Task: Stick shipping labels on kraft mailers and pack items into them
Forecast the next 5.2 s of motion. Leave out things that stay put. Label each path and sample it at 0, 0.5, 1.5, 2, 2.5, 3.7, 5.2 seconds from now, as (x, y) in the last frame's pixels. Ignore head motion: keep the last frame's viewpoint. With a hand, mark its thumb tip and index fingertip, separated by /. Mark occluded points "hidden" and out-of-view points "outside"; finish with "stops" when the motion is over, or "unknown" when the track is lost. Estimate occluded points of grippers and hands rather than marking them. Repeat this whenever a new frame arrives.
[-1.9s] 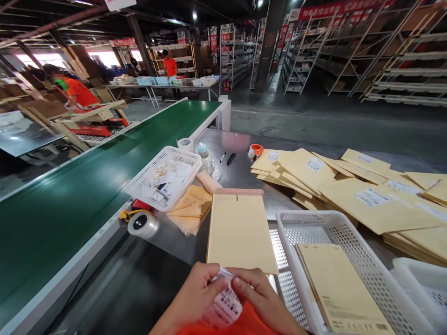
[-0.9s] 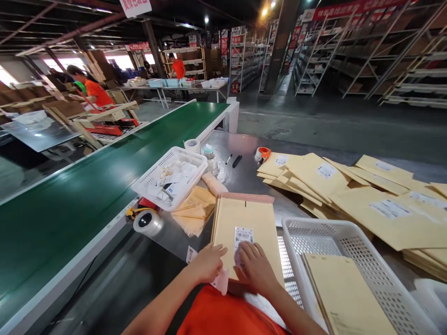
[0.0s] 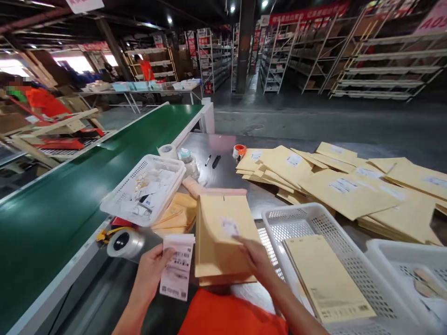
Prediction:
strip of shipping labels: (177, 266) (189, 272) (218, 254) (228, 241) (218, 266) hidden (181, 272)
kraft padded mailer: (226, 233) (310, 248) (305, 254) stops
kraft padded mailer: hidden (196, 231) (196, 231) (196, 231) (196, 231) (196, 231) (295, 219)
white shipping label: (230, 228) (304, 254) (301, 259) (301, 259) (301, 259) (301, 259) hidden
white shipping label: hidden hidden hidden hidden (218, 250) (237, 223) (300, 220)
left hand: (178, 246)/(180, 250) (188, 240)/(187, 247) (207, 293)/(200, 251) (214, 283)/(203, 248) (217, 288)/(221, 285) unknown
right hand: (246, 251)/(236, 241) (280, 275)/(279, 262) (226, 228)/(227, 230) (237, 233)/(230, 230) unknown

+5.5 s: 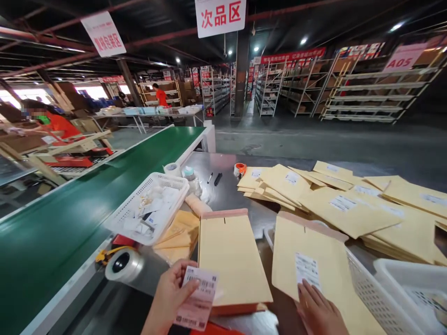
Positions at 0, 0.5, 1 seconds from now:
strip of shipping labels: (196, 298) (230, 317) hidden
white shipping label: (196, 298) (230, 317) (258, 235)
left hand: (200, 278)/(195, 269) (231, 285)/(214, 298) unknown
right hand: (304, 297)/(297, 283) (232, 283)/(233, 288) (259, 229)/(261, 227)

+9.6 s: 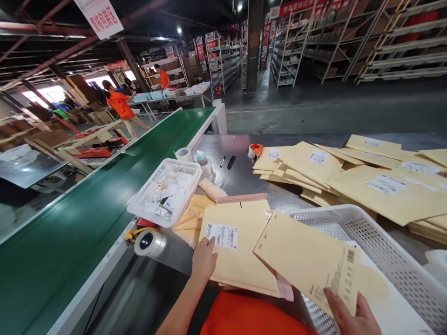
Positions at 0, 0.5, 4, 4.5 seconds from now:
white shipping label: (221, 236) (222, 237) (215, 248) (214, 248)
left hand: (213, 254)/(214, 238) (212, 254)/(214, 241) (251, 272)/(261, 244) (253, 270)/(256, 244)

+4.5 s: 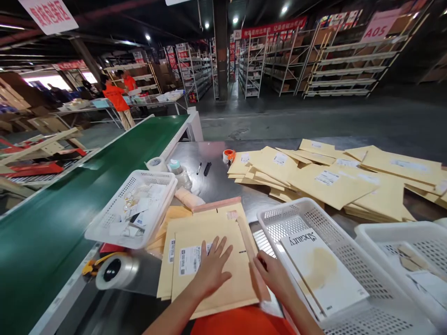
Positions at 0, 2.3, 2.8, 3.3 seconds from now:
kraft padded mailer: (213, 262) (339, 179) stops
white shipping label: (192, 260) (329, 169) stops
white beauty product package: (325, 270) (325, 270) (328, 273) (357, 258)
left hand: (231, 273)/(233, 246) (221, 270)/(225, 259) (223, 273)/(238, 256) (248, 266)/(251, 265)

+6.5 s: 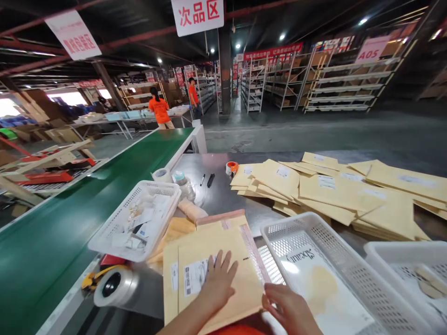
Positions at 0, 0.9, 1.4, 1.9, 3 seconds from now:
right hand: (269, 301)/(266, 302) (289, 270)/(287, 276) (274, 294)/(271, 301) (400, 272)/(394, 281) (233, 224)/(235, 225)

